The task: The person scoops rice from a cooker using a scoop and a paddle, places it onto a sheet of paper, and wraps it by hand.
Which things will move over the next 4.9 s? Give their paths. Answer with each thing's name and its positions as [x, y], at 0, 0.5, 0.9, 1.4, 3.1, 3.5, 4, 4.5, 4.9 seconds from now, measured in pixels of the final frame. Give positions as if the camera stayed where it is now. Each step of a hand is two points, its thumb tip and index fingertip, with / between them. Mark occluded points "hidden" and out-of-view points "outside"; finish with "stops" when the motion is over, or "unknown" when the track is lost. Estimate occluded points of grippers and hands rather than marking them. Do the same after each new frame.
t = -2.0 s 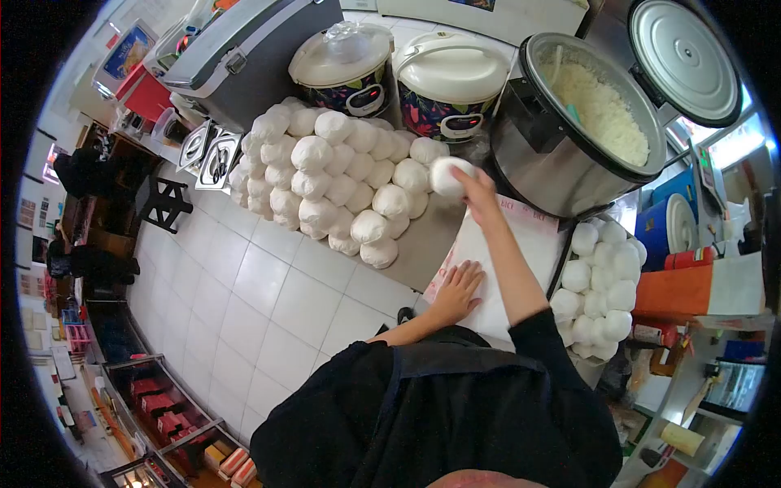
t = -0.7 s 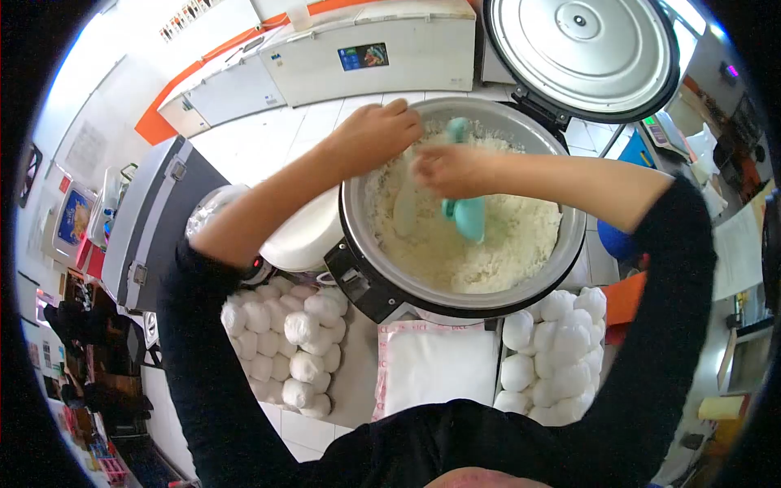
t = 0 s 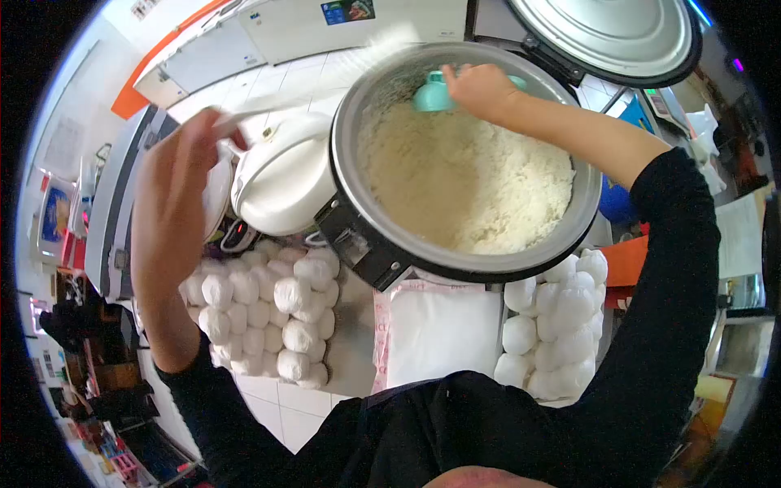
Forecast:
teal rice scoop: [439, 93] [441, 206] [493, 175] [531, 112] [496, 329] hidden hidden hidden hidden
white rice paddle: [330, 76] [185, 262] [285, 215] [488, 156] hidden hidden hidden hidden hidden
rounded portion of rice: hidden hidden [462, 177] [473, 61] [443, 353] [443, 353] [443, 353] [443, 353] hidden
left hand: [209, 108]/[227, 143] [190, 330]/[209, 315] [258, 275]/[290, 283] [457, 186]/[460, 214] [392, 342]/[382, 343] [411, 390]/[415, 383] [413, 391]/[419, 381] [429, 414]/[444, 401] [442, 402]/[449, 379]
right hand: [468, 87]/[450, 67] [464, 205]/[475, 199] [514, 187]/[519, 194] [535, 141]/[525, 134] [523, 373]/[542, 356] [489, 355]/[499, 339] [457, 390]/[452, 380] [465, 372]/[461, 367] [447, 316]/[451, 307]

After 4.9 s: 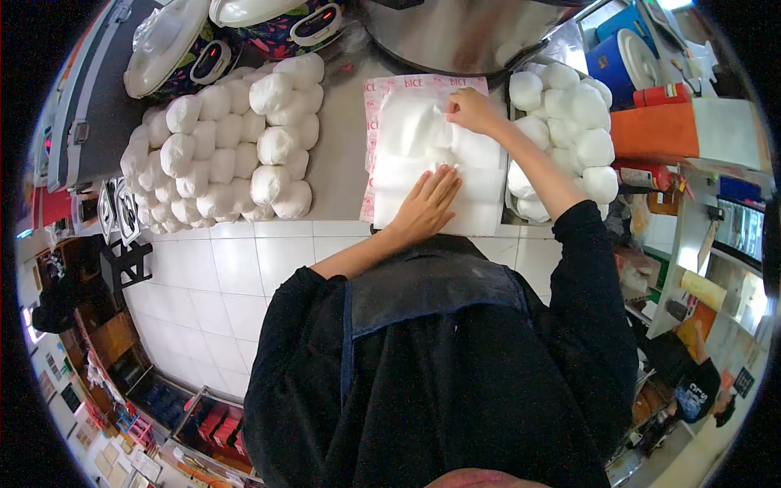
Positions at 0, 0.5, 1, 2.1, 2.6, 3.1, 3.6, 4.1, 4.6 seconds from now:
white wrapping paper: [439, 144] [438, 166] [437, 167] [437, 172] [435, 174] [434, 161] [424, 166] [263, 132] [257, 131]
left hand: [453, 213]/[460, 177] [429, 180]/[448, 165] [411, 182]/[417, 170] [418, 190]/[420, 178] [436, 179]/[432, 169] [422, 163]/[414, 159] [411, 167]/[416, 141] [414, 208]/[415, 187] [322, 171]/[306, 162]
right hand: [450, 112]/[452, 103] [454, 175]/[445, 165] [472, 193]/[468, 182] [457, 188]/[459, 172] [446, 167]/[448, 172] [439, 163]/[439, 158] [413, 177]/[426, 145] [269, 124]/[276, 120] [273, 94]/[280, 72]

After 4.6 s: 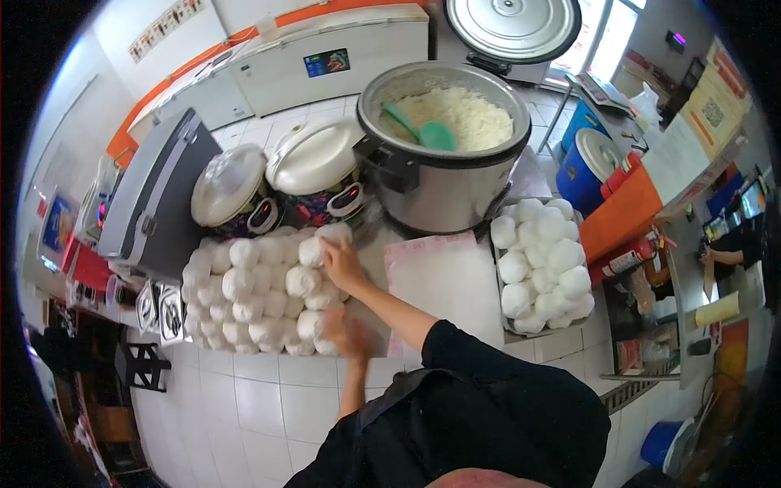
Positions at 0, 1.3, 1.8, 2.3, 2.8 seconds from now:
teal rice scoop: [430, 133] [436, 93] [411, 105] [423, 162] [463, 102]
white rice paddle: hidden [443, 172] [435, 173] [411, 135] [375, 81]
left hand: [357, 316]/[345, 308] [440, 161]/[428, 163] [429, 165]/[422, 165] [381, 42]/[368, 57] [363, 98]/[378, 114]
right hand: [320, 253]/[325, 237] [452, 78]/[444, 73] [427, 92]/[422, 84] [447, 138]/[449, 136] [480, 109]/[478, 114]

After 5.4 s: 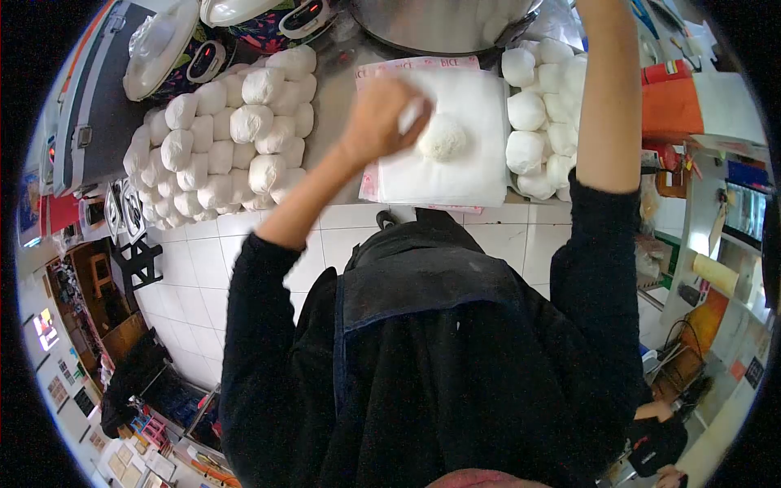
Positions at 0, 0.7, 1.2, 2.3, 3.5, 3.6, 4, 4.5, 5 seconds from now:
white wrapping paper: [444, 137] [442, 136] [442, 131] [431, 138] [435, 146] [434, 146] [434, 149] [434, 150] [437, 157]
left hand: [427, 104]/[420, 97] [410, 169]/[410, 161] [408, 173]/[423, 164] [443, 198]/[450, 168] [417, 179]/[428, 175] [417, 181]/[427, 177] [402, 186]/[410, 174] [407, 160]/[402, 123] [405, 171]/[405, 165]

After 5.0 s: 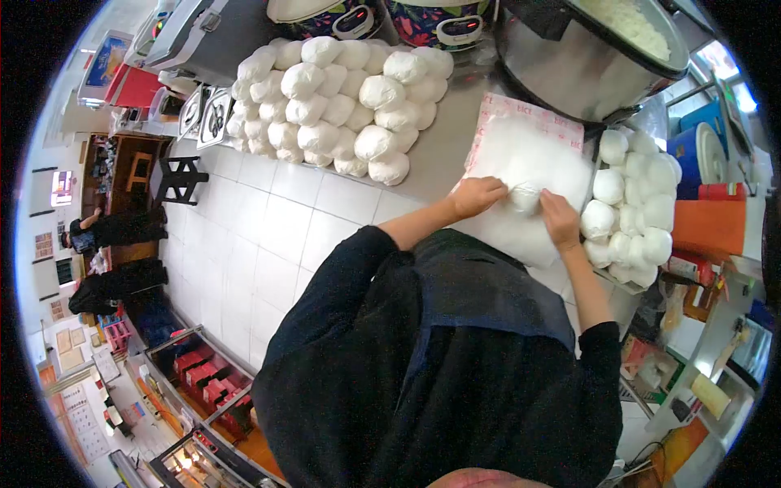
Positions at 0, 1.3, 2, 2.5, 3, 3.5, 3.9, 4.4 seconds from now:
teal rice scoop: hidden hidden hidden hidden outside [575, 15] [621, 11] outside
white wrapping paper: [525, 198] [524, 179] [364, 128] stops
left hand: [497, 198]/[500, 192] [514, 174]/[504, 162] [356, 152]/[330, 138] [369, 140]/[360, 119] [415, 103]/[407, 66] outside outside unknown
right hand: [545, 204]/[544, 192] [514, 172]/[516, 169] [370, 108]/[371, 117] [390, 141]/[394, 134] outside [564, 8]/[555, 2] [638, 6]/outside outside

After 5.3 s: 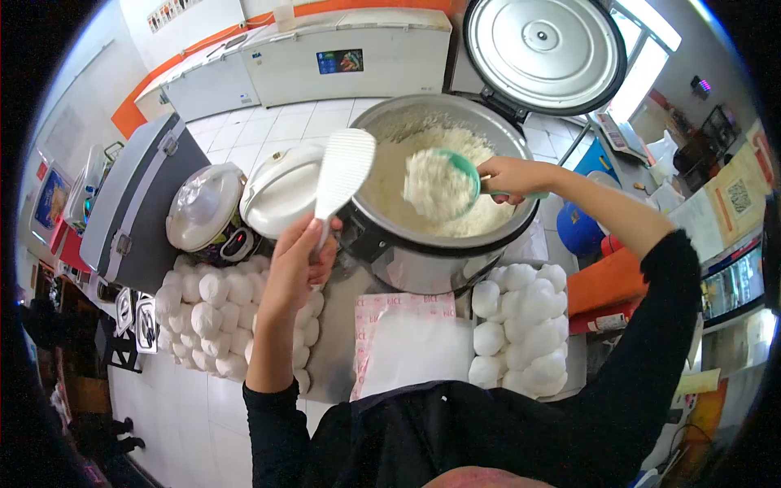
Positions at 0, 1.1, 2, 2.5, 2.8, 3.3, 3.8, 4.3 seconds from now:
teal rice scoop: [456, 181] [495, 123] hidden hidden hidden hidden hidden hidden
white rice paddle: [342, 177] [476, 134] hidden hidden hidden hidden hidden hidden
rounded portion of rice: [434, 184] [488, 123] [436, 317] [417, 370] [417, 370] [401, 362] [396, 374] [396, 374]
left hand: [317, 214]/[336, 222] [456, 152]/[472, 162] unknown
right hand: [472, 186]/[472, 193] [508, 145]/[504, 133] unknown

